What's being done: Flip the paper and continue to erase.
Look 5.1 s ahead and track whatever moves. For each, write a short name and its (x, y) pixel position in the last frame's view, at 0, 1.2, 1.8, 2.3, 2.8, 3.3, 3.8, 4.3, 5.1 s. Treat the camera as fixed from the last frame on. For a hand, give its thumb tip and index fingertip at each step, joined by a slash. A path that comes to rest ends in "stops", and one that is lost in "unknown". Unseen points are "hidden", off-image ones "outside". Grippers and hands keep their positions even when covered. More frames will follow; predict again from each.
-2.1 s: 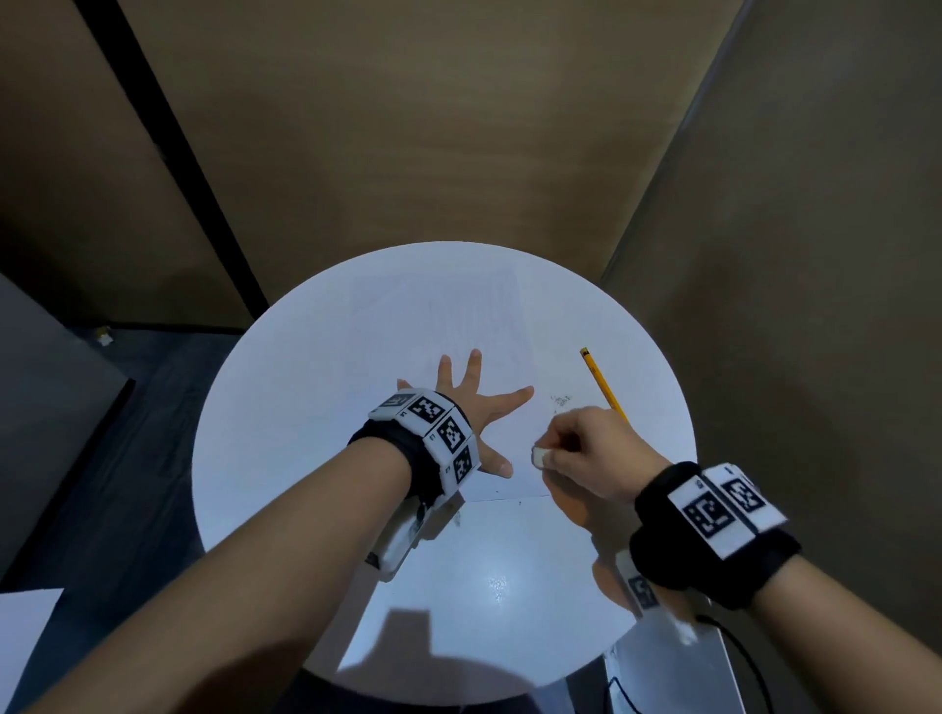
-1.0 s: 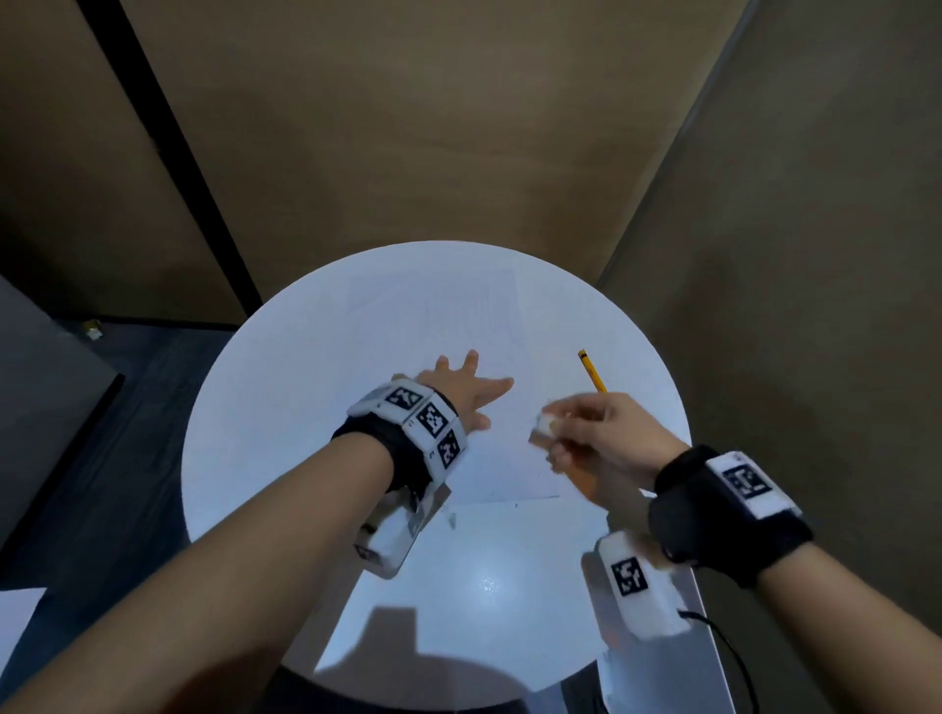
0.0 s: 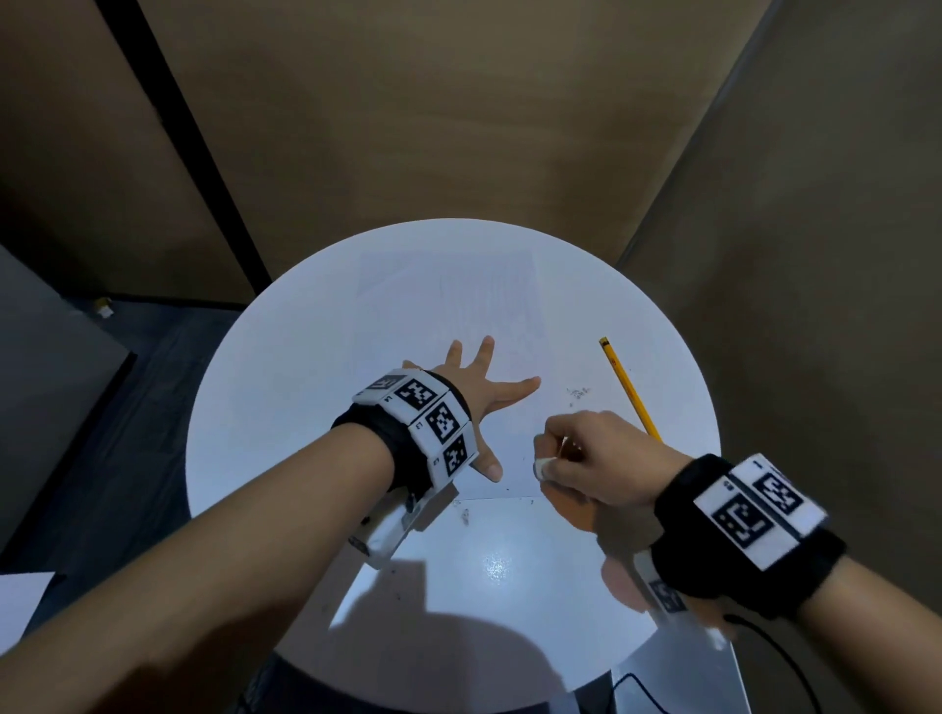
small white eraser: (543, 468) (519, 455) (579, 407) (495, 416) (495, 460) (485, 440) (485, 398) (493, 421) (502, 392)
left hand: (498, 481)/(536, 375) (495, 477)/(536, 375) (489, 382)/(499, 344) (465, 463)/(502, 351) stops
right hand: (533, 457)/(550, 467) (514, 440)/(526, 450) (580, 405)/(583, 409) (494, 403)/(504, 407) (490, 449)/(501, 458) (479, 429)/(487, 433) (487, 388)/(492, 396) (490, 411)/(501, 418) (501, 384)/(510, 389)

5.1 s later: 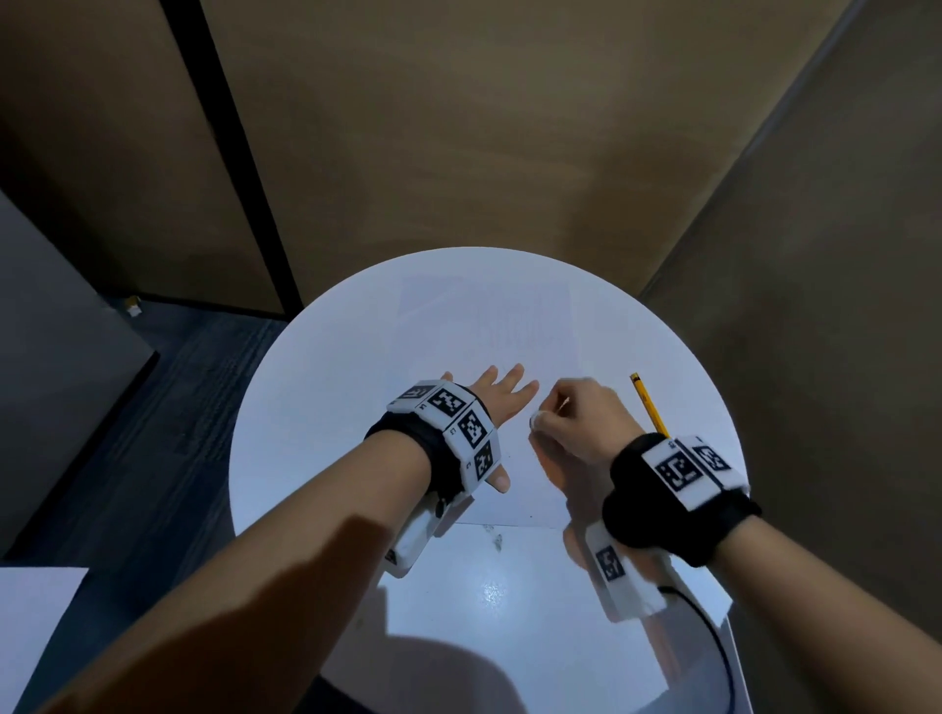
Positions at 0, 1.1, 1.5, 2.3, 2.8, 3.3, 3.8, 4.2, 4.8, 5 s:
small white eraser: (536, 421) (549, 418) (556, 422) (545, 432) (534, 424) (558, 424) (572, 416) (566, 437) (575, 433) (578, 446)
left hand: (498, 492)/(533, 380) (498, 491)/(550, 393) (496, 489)/(550, 394) (536, 487)/(557, 395) (536, 487)/(552, 388) (534, 485)/(550, 385) (539, 488)/(562, 396) (533, 484)/(564, 395) (571, 492)/(571, 388) (574, 497)/(568, 384)
right hand: (535, 413)/(544, 419) (550, 406)/(557, 414) (556, 416)/(567, 424) (544, 424)/(555, 428) (542, 416)/(552, 419) (564, 412)/(568, 414) (574, 406)/(583, 414) (570, 427)/(577, 435) (572, 425)/(588, 432) (575, 435)/(590, 442)

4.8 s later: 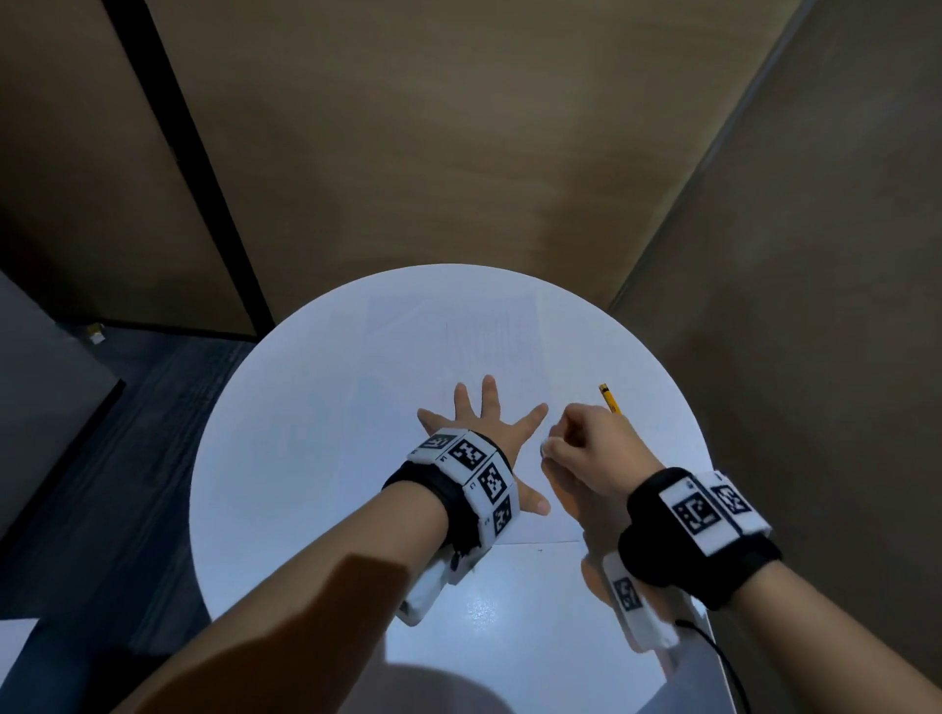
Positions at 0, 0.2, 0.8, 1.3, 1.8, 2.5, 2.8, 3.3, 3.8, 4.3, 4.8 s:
small white eraser: (546, 448) (549, 461) (544, 475) (557, 425) (530, 428) (493, 453) (492, 454) (504, 432) (480, 460) (498, 438) (468, 471)
left hand: (545, 507)/(542, 402) (549, 512)/(539, 398) (547, 513)/(536, 399) (501, 496)/(521, 399) (500, 501)/(518, 400) (496, 496)/(502, 388) (495, 497)/(502, 389) (501, 501)/(502, 390) (490, 483)/(502, 388) (451, 503)/(475, 401) (451, 506)/(476, 402)
right hand: (544, 439)/(559, 446) (546, 449)/(561, 456) (540, 464)/(555, 471) (561, 415)/(567, 420) (531, 414)/(537, 417) (500, 429)/(503, 432) (499, 432)/(498, 437) (509, 413)/(510, 419) (483, 447)/(482, 456) (503, 424)/(506, 428) (474, 456)/(477, 458)

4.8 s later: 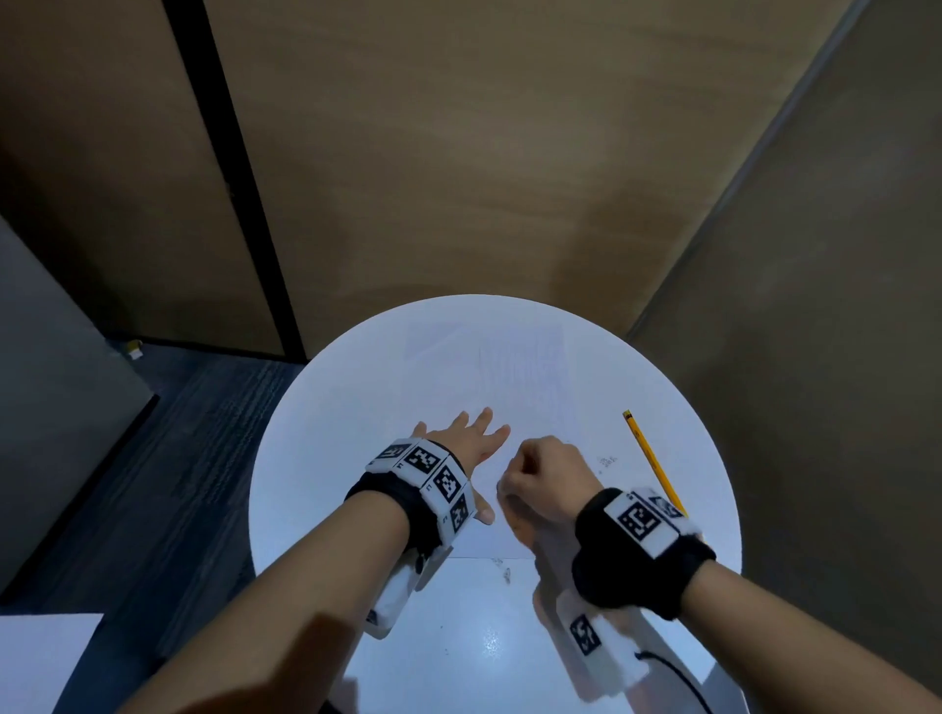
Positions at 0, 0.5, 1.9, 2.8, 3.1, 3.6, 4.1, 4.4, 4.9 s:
small white eraser: (502, 489) (512, 455) (489, 497) (486, 471) (481, 464) (488, 460) (478, 472) (482, 454) (550, 454)
left hand: (485, 522)/(507, 424) (487, 525)/(505, 423) (489, 521)/(495, 413) (484, 504)/(472, 402) (489, 512)/(473, 403) (491, 519)/(474, 402) (489, 508)/(473, 401) (491, 518)/(474, 401) (460, 453)/(488, 407)
right hand: (507, 475)/(510, 477) (518, 441)/(522, 446) (492, 481)/(494, 485) (490, 452)/(494, 459) (487, 452)/(490, 456) (489, 440)/(492, 447) (482, 449)/(482, 457) (486, 436)/(484, 444) (550, 450)/(546, 457)

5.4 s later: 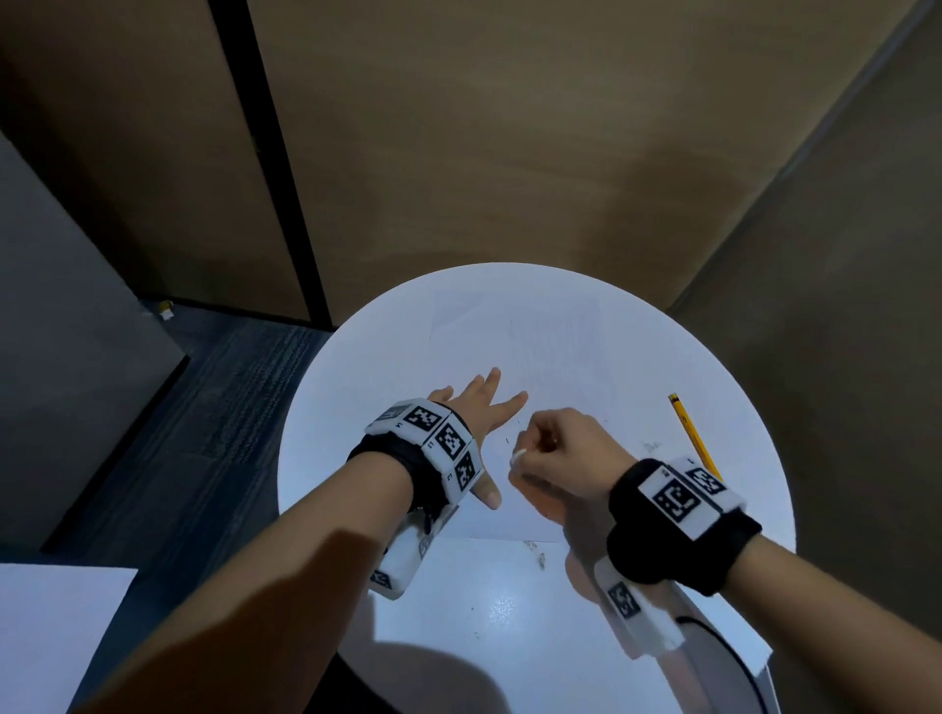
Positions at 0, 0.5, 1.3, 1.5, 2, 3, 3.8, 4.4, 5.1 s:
small white eraser: (518, 461) (512, 461) (555, 432) (544, 439) (537, 485) (582, 461) (611, 482) (603, 450) (543, 434)
white paper sheet with faint pencil marks: (518, 405) (518, 405) (518, 405) (518, 405) (518, 405) (518, 405) (518, 405) (526, 417) (531, 442)
left hand: (490, 504)/(524, 388) (490, 506)/(524, 388) (494, 504)/(525, 388) (492, 503)/(525, 388) (491, 503)/(526, 388) (496, 504)/(525, 388) (498, 507)/(523, 387) (503, 496)/(522, 392) (519, 475)/(529, 384)
right hand: (517, 456)/(528, 457) (512, 453)/(520, 455) (551, 425)/(553, 427) (547, 427)/(548, 433) (538, 467)/(546, 480) (581, 438)/(591, 446) (610, 470)/(630, 477) (607, 442)/(605, 448) (538, 426)/(543, 429)

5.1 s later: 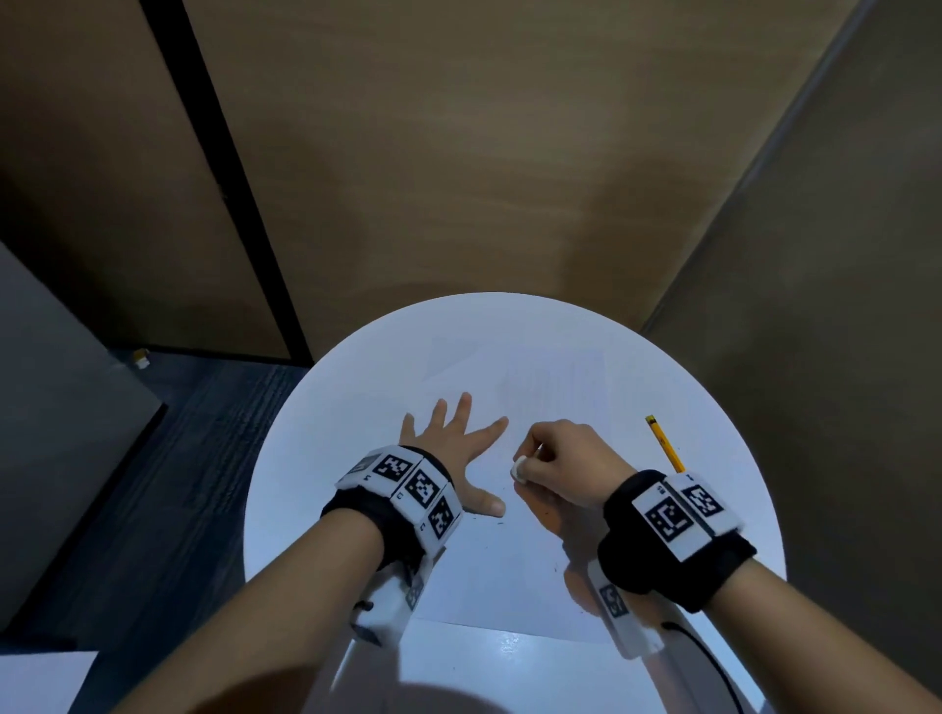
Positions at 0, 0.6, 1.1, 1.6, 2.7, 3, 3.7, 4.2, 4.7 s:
small white eraser: (520, 470) (508, 458) (507, 487) (508, 444) (532, 453) (542, 463) (538, 484) (551, 456) (544, 501)
left hand: (500, 513)/(505, 416) (502, 514)/(509, 414) (500, 515)/(508, 412) (501, 514)/(509, 412) (503, 523)/(524, 418) stops
right hand: (515, 461)/(520, 464) (505, 447)/(513, 451) (503, 479)/(513, 478) (509, 435)/(516, 437) (528, 442)/(538, 443) (536, 456)/(550, 455) (532, 477)/(548, 477) (546, 447)/(557, 449) (541, 491)/(553, 496)

